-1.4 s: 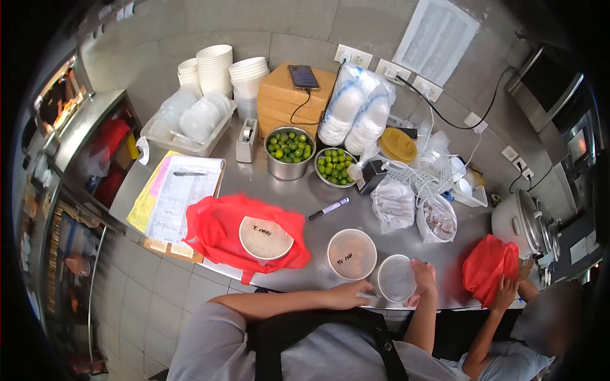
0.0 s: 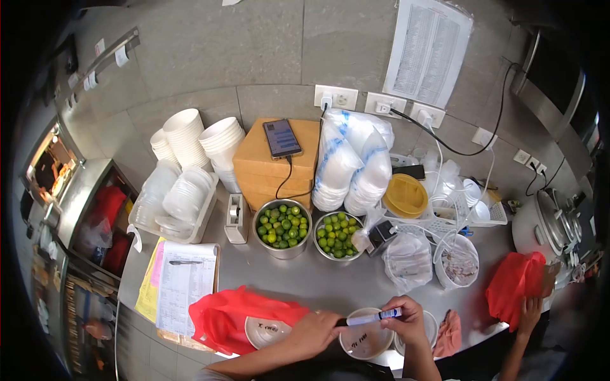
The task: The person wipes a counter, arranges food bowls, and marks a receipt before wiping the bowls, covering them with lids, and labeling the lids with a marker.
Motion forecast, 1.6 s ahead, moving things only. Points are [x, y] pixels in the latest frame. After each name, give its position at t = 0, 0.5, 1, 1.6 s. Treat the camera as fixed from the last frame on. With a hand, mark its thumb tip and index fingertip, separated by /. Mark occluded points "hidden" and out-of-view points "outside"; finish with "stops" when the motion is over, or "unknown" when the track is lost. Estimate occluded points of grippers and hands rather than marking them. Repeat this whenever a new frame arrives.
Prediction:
white-barreled black marker: [370, 318] [383, 302] [467, 305] [435, 342]
left hand: [343, 330]/[337, 318] [355, 331]/[348, 324] [376, 358]/[369, 351] [398, 377]/[396, 365]
right hand: [379, 323]/[385, 312] [393, 283]/[383, 299] [462, 302]/[465, 294] [423, 341]/[425, 337]

